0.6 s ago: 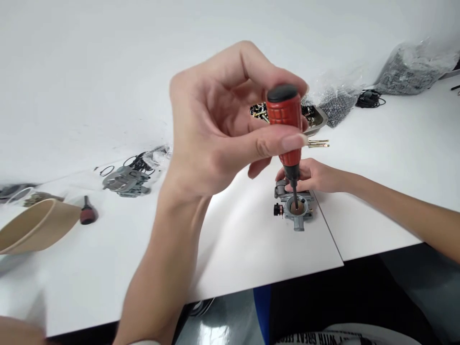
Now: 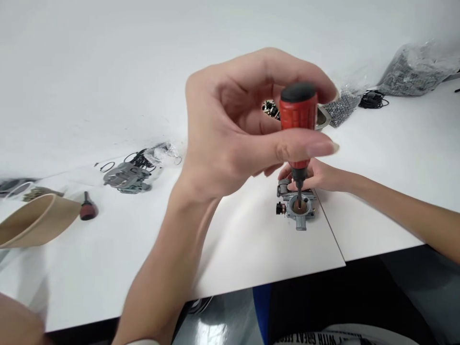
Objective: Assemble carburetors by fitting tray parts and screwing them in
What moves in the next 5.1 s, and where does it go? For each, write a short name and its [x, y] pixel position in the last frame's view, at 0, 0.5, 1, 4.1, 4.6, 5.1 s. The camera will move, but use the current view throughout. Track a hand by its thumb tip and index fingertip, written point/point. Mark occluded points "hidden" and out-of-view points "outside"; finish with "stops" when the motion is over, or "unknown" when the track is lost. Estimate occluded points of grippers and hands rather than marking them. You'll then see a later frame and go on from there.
gray carburetor with brass plate: [297, 204] [298, 204] [299, 204] outside stops

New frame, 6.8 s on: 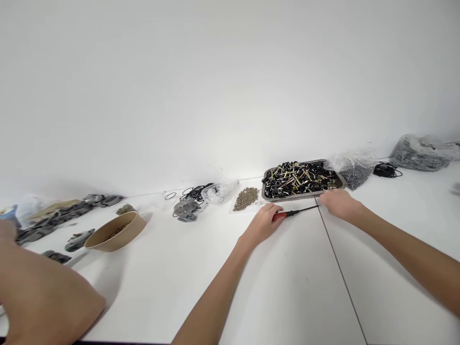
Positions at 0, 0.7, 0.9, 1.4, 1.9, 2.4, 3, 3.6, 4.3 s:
brass shaft: hidden [284, 205] [280, 206] [279, 209] [275, 213] [270, 205] [274, 208] [284, 210] [279, 210]
small black lever: hidden hidden hidden hidden [322, 179] [285, 209] [283, 210] [284, 203] [282, 204]
left hand: [281, 216]/[284, 212] [293, 212]/[287, 201] [289, 209]/[283, 202] [285, 206]/[281, 202] [281, 203]/[277, 200] [271, 195]/[264, 195] [274, 197]/[268, 197] [283, 205]/[281, 201] [281, 209]/[276, 204]
right hand: [331, 203]/[328, 209] [292, 198]/[294, 200] [318, 183]/[316, 184] [321, 186]/[322, 189] [320, 177]/[321, 179] [292, 210]/[291, 210] [287, 207]/[289, 210] [287, 200]/[289, 203] [286, 208]/[283, 201]

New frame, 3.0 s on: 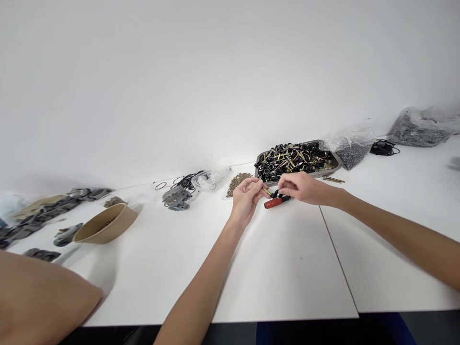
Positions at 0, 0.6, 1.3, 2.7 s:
brass shaft: [266, 192] [277, 193] [272, 194] [272, 193]
left hand: [265, 181]/[259, 181] [275, 188]/[274, 184] [274, 193]/[269, 188] [279, 191]/[272, 192]
right hand: [279, 191]/[282, 193] [280, 184]/[282, 186] [280, 191]/[276, 185] [279, 194]/[278, 185]

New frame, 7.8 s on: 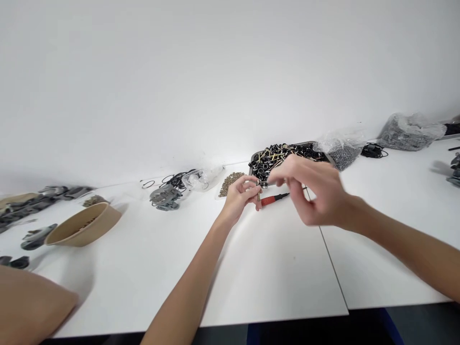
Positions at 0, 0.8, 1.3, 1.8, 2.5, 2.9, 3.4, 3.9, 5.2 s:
gray carburetor body: [165, 197] [165, 197] [165, 197] [165, 197] [165, 197] [165, 197] [165, 197] [165, 197] [241, 210]
brass shaft: [258, 196] [267, 198] [268, 195] [268, 199] [259, 195] [264, 195] [267, 194] [269, 201] [281, 191]
small black lever: hidden [271, 193] [272, 189] [273, 192] [265, 209] [266, 207] [270, 202] [272, 194] [279, 182]
left hand: [265, 186]/[258, 183] [267, 192]/[269, 194] [273, 195]/[268, 186] [272, 191]/[269, 187] [262, 185]/[259, 185] [266, 187]/[262, 187] [268, 191]/[266, 187] [272, 195]/[271, 193] [245, 201]/[239, 194]
right hand: [285, 186]/[266, 192] [271, 197]/[270, 188] [277, 192]/[276, 188] [275, 195]/[274, 190] [272, 210]/[266, 210] [271, 207]/[269, 207] [268, 207]/[274, 200] [271, 201]/[278, 195] [280, 185]/[277, 181]

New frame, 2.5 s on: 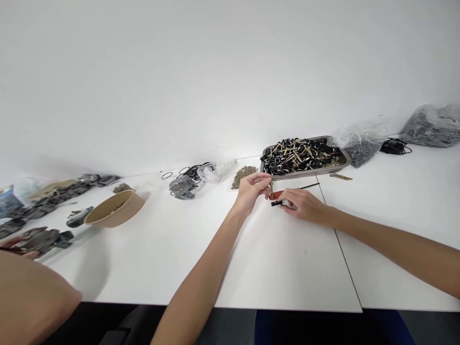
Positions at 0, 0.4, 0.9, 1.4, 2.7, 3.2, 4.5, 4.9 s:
gray carburetor body: [183, 187] [183, 187] [183, 187] [183, 187] [255, 202] [313, 224] [310, 231] [310, 231]
brass shaft: [272, 189] [277, 189] [280, 188] [281, 194] [294, 186] [297, 180] [285, 229] [285, 228]
small black lever: [277, 203] [277, 201] [282, 196] [285, 189] [291, 176] [300, 170] [272, 229] [273, 229]
left hand: [275, 178]/[271, 178] [279, 181]/[274, 180] [280, 185]/[278, 181] [285, 189]/[283, 187] [258, 193]/[252, 186] [304, 224]/[305, 198] [282, 230]/[278, 228] [282, 229]/[279, 228]
right hand: [283, 205]/[278, 204] [283, 201]/[280, 201] [280, 201]/[286, 194] [283, 194]/[290, 189] [292, 180]/[289, 175] [299, 172]/[298, 170] [280, 213]/[286, 221] [280, 214]/[285, 221]

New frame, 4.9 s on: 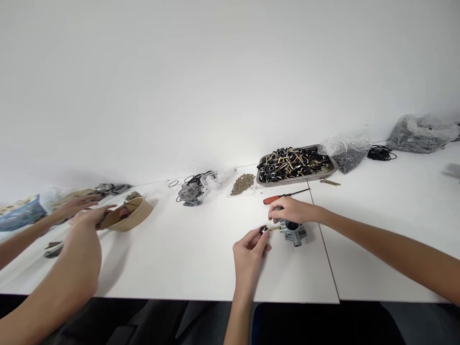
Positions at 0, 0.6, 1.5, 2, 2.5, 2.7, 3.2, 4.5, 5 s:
red-handled screwdriver: [280, 197] [280, 197] [280, 197] [280, 197] [280, 197] [280, 197] [280, 197] [281, 197] [234, 178]
gray carburetor body: [293, 230] [293, 230] [292, 230] [294, 229] [294, 230] [293, 230] [293, 229] [286, 226] [269, 225]
brass shaft: [274, 229] [273, 231] [284, 228] [290, 228] [291, 227] [290, 228] [289, 228] hidden hidden
small black lever: [263, 230] [263, 232] [278, 229] stops
left hand: [271, 229]/[270, 230] [270, 231]/[269, 232] [280, 233]/[278, 223] [278, 230]/[277, 226] [277, 230]/[280, 228] [277, 230]/[279, 227] [278, 232]/[275, 229] [273, 204]/[277, 200] [228, 168]/[228, 174]
right hand: [270, 216]/[274, 223] [269, 216]/[274, 223] [271, 214]/[273, 220] [271, 215]/[274, 221] [270, 214]/[274, 221] [270, 215]/[275, 221] [269, 216]/[273, 222] [269, 214]/[272, 221] [266, 202]/[270, 206]

